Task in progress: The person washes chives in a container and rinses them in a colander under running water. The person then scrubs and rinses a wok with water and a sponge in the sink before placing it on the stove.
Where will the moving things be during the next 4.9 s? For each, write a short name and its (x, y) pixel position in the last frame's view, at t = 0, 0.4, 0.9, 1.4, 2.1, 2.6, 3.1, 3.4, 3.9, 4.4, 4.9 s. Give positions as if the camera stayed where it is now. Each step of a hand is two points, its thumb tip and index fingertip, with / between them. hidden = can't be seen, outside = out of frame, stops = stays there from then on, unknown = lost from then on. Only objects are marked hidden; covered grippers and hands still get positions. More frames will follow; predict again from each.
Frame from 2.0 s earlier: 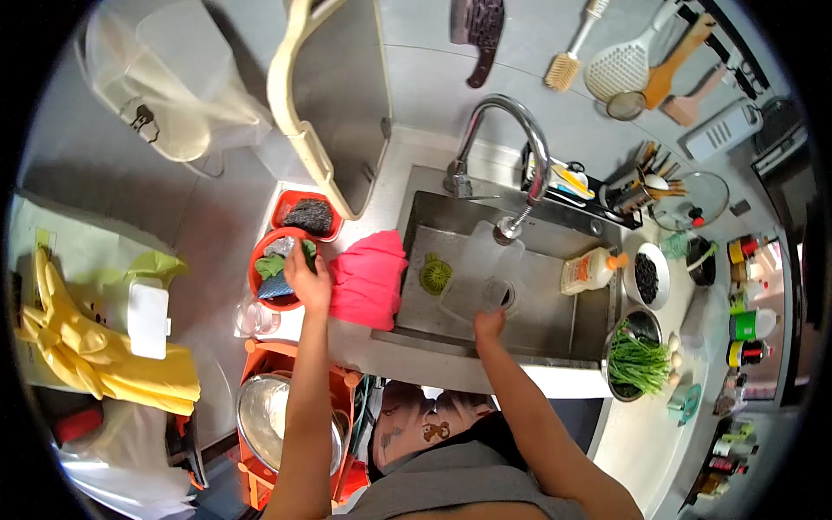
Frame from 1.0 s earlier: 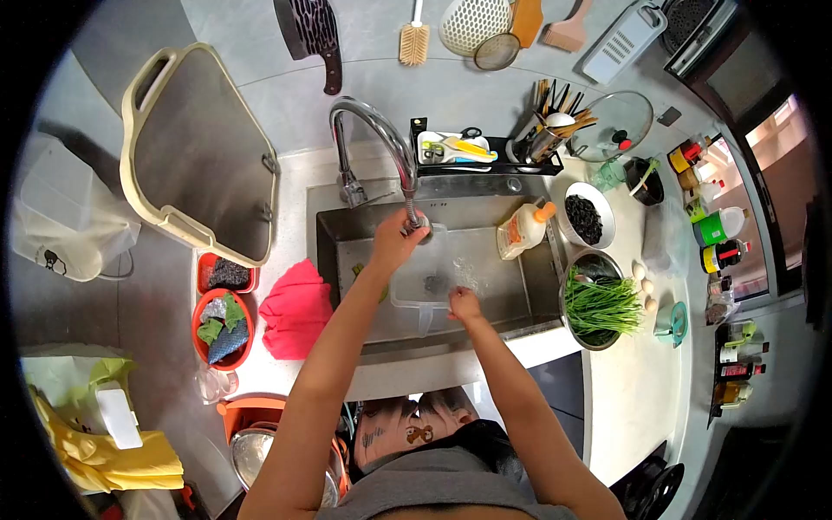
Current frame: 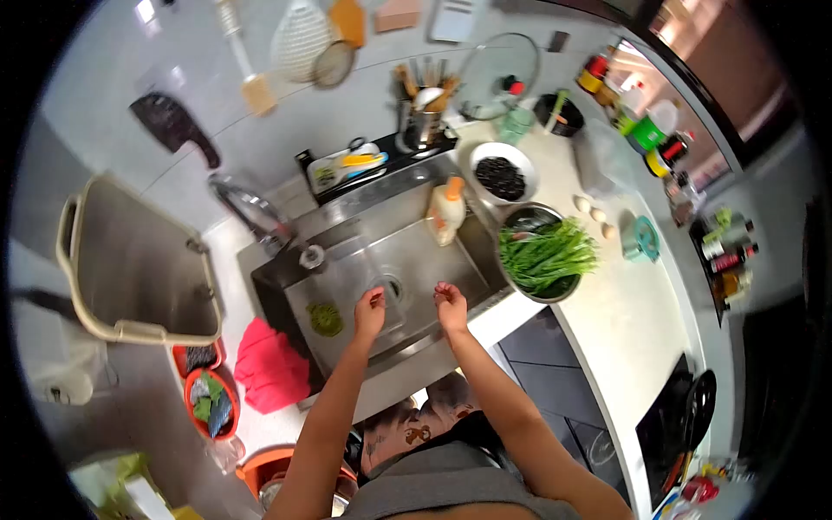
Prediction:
bunch of green chives: (546, 255) (546, 255) (561, 253) (580, 227) (396, 274) (362, 285) (364, 299) stops
stainless steel bowl: (538, 252) (536, 253) (541, 254) (541, 254) (541, 254) (541, 254) (541, 254) (541, 254) (542, 255) (411, 258) (437, 246)
chrome faucet spray head: (311, 256) (311, 256) (311, 256) (311, 256) (311, 256) (311, 256) (314, 256) (321, 253) (341, 258) (356, 251) (329, 256)
left hand: (382, 295)/(382, 290) (500, 260)/(501, 253) (558, 263)/(550, 229) (570, 243)/(564, 216) (405, 287)/(385, 271) (364, 315)/(347, 299) (322, 258)/(310, 244) (329, 252)/(320, 241) (334, 252)/(330, 246) (343, 246)/(341, 243) (330, 254)/(320, 247)
right hand: (438, 296)/(437, 285) (554, 292)/(573, 282) (564, 254)/(559, 260) (576, 236)/(578, 225) (388, 296)/(387, 275) (382, 303)/(386, 286) (389, 309)/(384, 303) (408, 301)/(406, 297) (521, 281)/(510, 279) (430, 298)/(426, 301) (460, 293)/(484, 270)

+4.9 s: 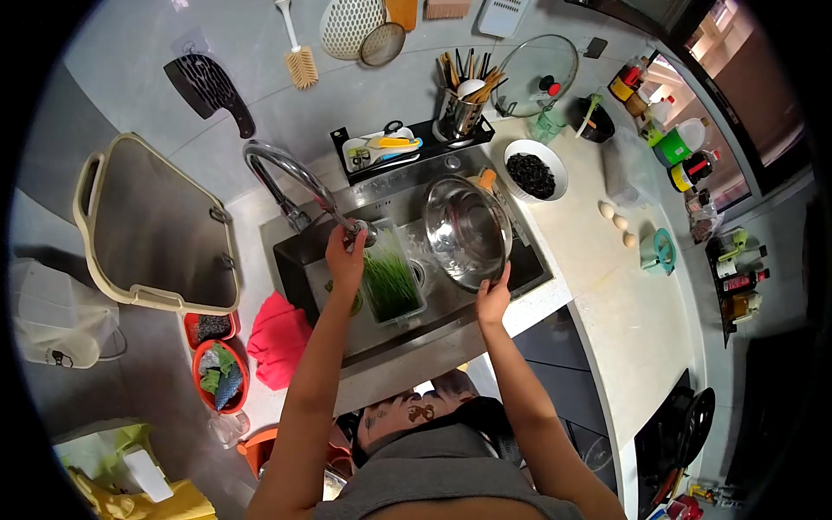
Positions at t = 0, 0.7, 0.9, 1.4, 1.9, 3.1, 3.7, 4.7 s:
clear plastic container: (389, 273) (389, 273) (389, 273) (389, 273) (389, 273) (381, 285) (374, 274) (404, 259)
stainless steel bowl: (467, 234) (460, 248) (464, 243) (513, 237) (571, 248) stops
left hand: (362, 232)/(352, 224) (363, 232)/(352, 226) (361, 232)/(350, 227) (362, 233)/(350, 225) (360, 231)/(350, 227) (333, 243)/(333, 232) (317, 224)/(314, 217) (385, 271)/(378, 271)
right hand: (486, 283)/(511, 262) (500, 290)/(513, 257) (503, 286)/(517, 256) (509, 282)/(503, 281) (534, 263)/(521, 263) (427, 295)/(423, 288) (428, 284)/(429, 274) (451, 266)/(454, 260)

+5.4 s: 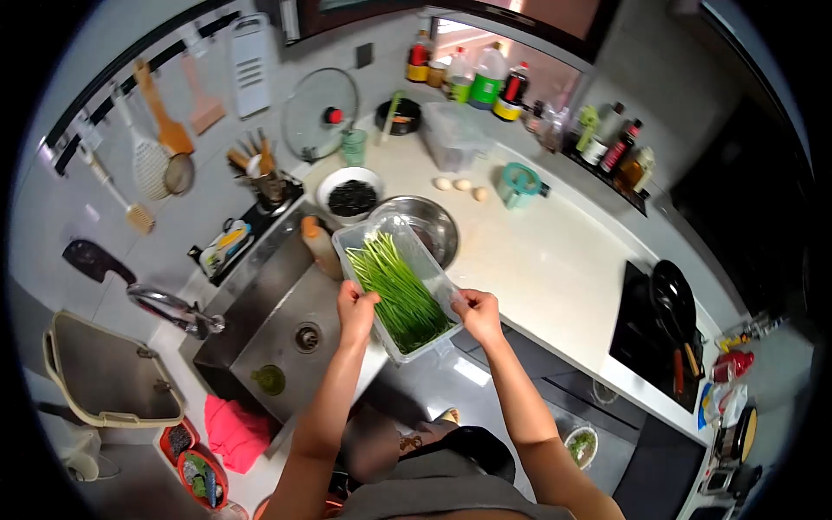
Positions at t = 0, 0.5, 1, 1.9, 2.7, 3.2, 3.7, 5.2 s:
clear plastic container: (395, 287) (560, 283) (573, 267) (551, 279) stops
bunch of green chives: (395, 291) (395, 291) (395, 291) (554, 284) (549, 287) (550, 285) (556, 278) (565, 274)
left hand: (375, 294)/(367, 293) (530, 280)/(525, 275) (550, 257)/(548, 250) (565, 252)/(554, 256) (554, 254)/(549, 261) (560, 244)/(554, 255) (557, 267)/(558, 244) (567, 274)/(566, 246)
right hand: (456, 302)/(454, 298) (581, 312)/(579, 307) (577, 308)/(578, 309) (569, 255)/(562, 264) (571, 253)/(564, 264) (565, 263)/(557, 273) (560, 264)/(566, 269) (587, 254)/(581, 260)

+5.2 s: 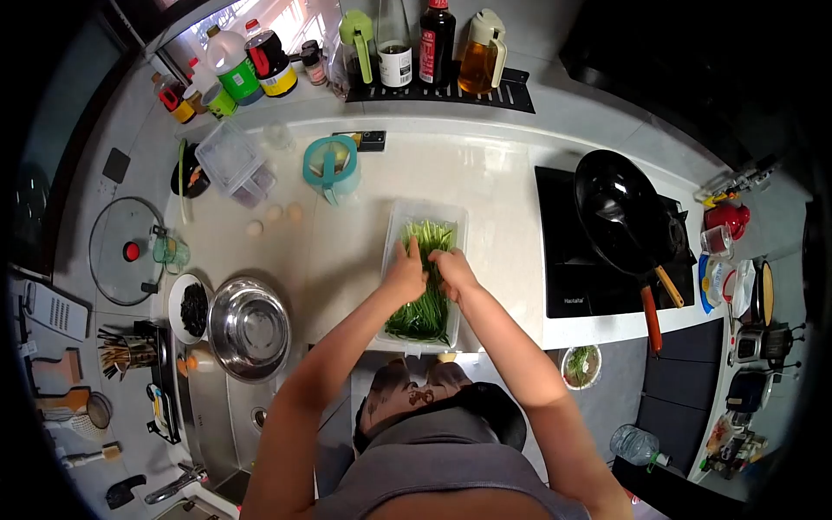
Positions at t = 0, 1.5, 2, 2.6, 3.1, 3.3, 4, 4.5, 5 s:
left hand: (430, 277)/(414, 235) (448, 246)/(426, 229) (434, 244)/(430, 226) (441, 244)/(428, 227) (434, 250)/(422, 230) (427, 260)/(411, 223) (425, 255)/(421, 233) (445, 274)/(439, 252) (428, 267)/(415, 232)
right hand: (433, 259)/(435, 258) (463, 270)/(462, 258) (459, 269)/(457, 255) (458, 270)/(456, 256) (458, 270)/(455, 257) (457, 270)/(453, 259) (459, 270)/(454, 257) (459, 268)/(454, 257) (427, 261)/(434, 248)

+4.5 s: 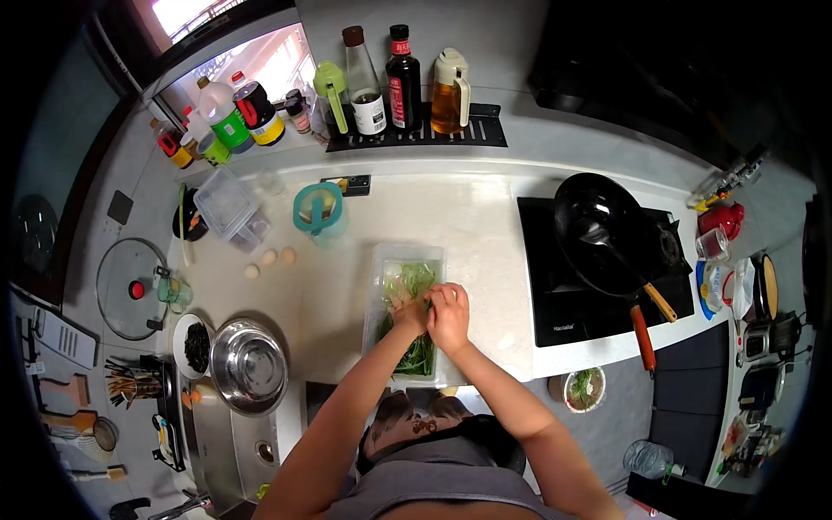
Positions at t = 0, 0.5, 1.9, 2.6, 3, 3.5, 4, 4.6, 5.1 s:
bunch of green chives: (411, 318) (405, 314) (411, 312) (403, 305) (405, 303) (409, 309) (411, 311) (403, 306) (397, 301)
left hand: (432, 312)/(425, 290) (411, 307)/(396, 274) (412, 292)/(389, 286) (401, 308)/(401, 286) (405, 288)/(388, 274) (424, 298)/(402, 278) (410, 289)/(400, 276) (420, 297)/(396, 276) (411, 287)/(396, 269)
right hand: (437, 307)/(431, 297) (406, 302)/(414, 289) (424, 278)/(424, 292) (430, 286)/(417, 283) (407, 296)/(425, 284) (408, 286)/(424, 284) (436, 270)/(420, 280) (424, 276)/(410, 276) (427, 275)/(413, 275)

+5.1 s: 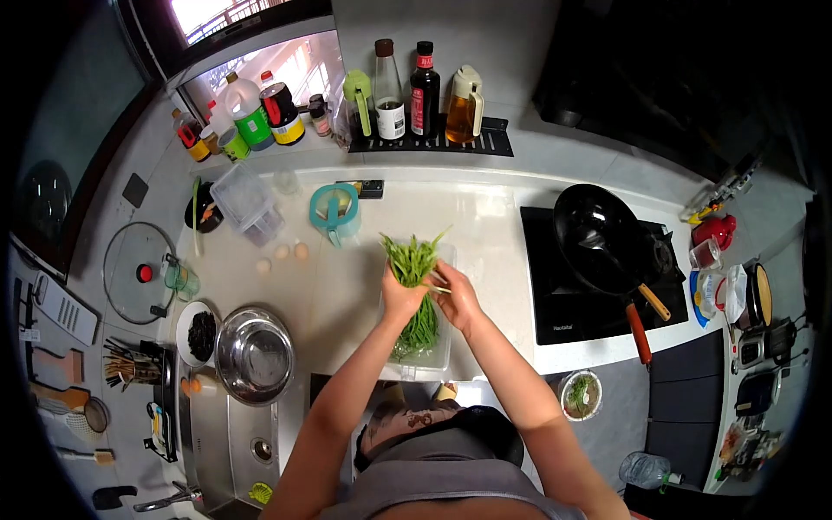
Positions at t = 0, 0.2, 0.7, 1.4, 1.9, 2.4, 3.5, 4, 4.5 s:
bunch of green chives: (413, 286) (394, 282) (373, 265) (365, 290) (237, 327) (234, 356) (253, 360) stops
left hand: (427, 274)/(414, 256) (405, 260)/(391, 246) (381, 245)/(364, 233) (361, 275)/(349, 270) (213, 319)/(217, 317) (211, 336)/(205, 331) (245, 381)/(243, 373) (314, 328)/(314, 322) (382, 332)/(378, 324)
right hand: (443, 263)/(429, 263) (458, 264)/(445, 260) (441, 276)/(438, 275) (404, 322)/(409, 279) (281, 327)/(270, 310) (255, 374)/(249, 336) (258, 365)/(260, 356) (332, 356)/(318, 343) (444, 329)/(449, 313)

